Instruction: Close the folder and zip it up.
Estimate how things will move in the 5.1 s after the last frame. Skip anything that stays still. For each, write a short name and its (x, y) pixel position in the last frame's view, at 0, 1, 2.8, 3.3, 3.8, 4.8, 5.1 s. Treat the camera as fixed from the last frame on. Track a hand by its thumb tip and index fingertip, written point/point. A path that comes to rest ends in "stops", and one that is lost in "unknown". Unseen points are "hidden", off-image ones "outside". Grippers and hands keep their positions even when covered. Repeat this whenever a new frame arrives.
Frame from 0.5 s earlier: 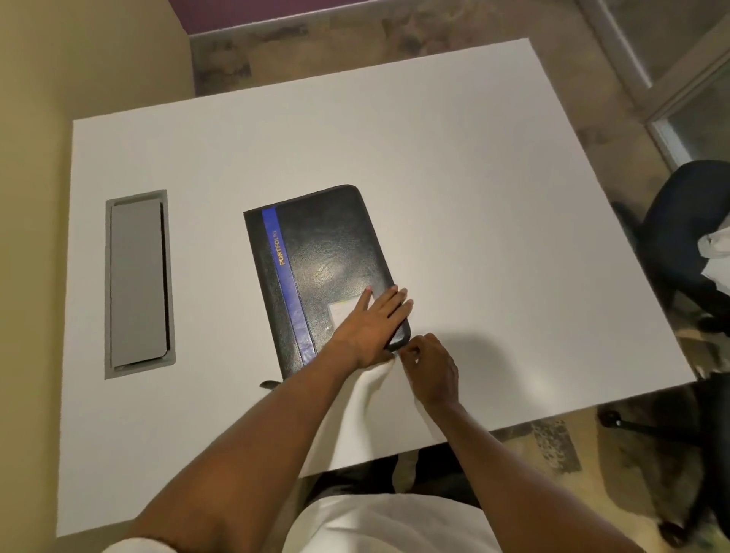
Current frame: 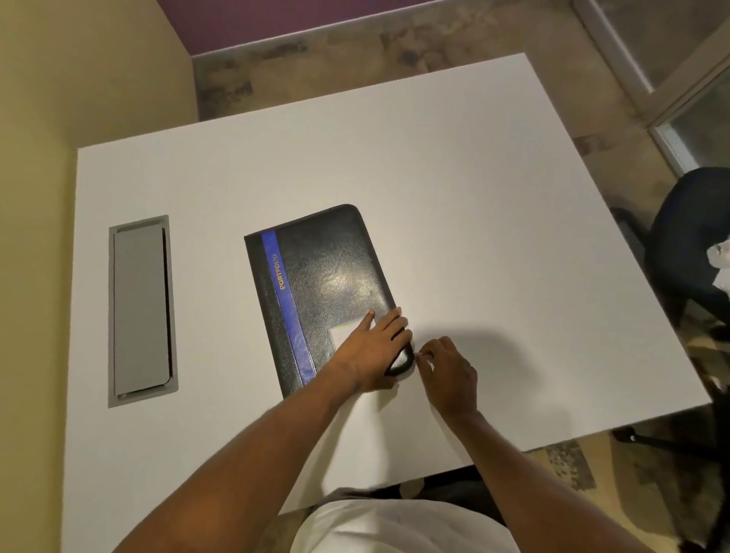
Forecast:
left hand: (392, 387)/(405, 335) (398, 385)/(401, 338) (376, 238)/(349, 208) unknown
right hand: (421, 354)/(425, 359) (372, 223)/(380, 225) (307, 206)/(311, 205) (266, 219)/(269, 215) (284, 195)/(279, 185) (369, 317)/(383, 302) (357, 295)/(367, 279)

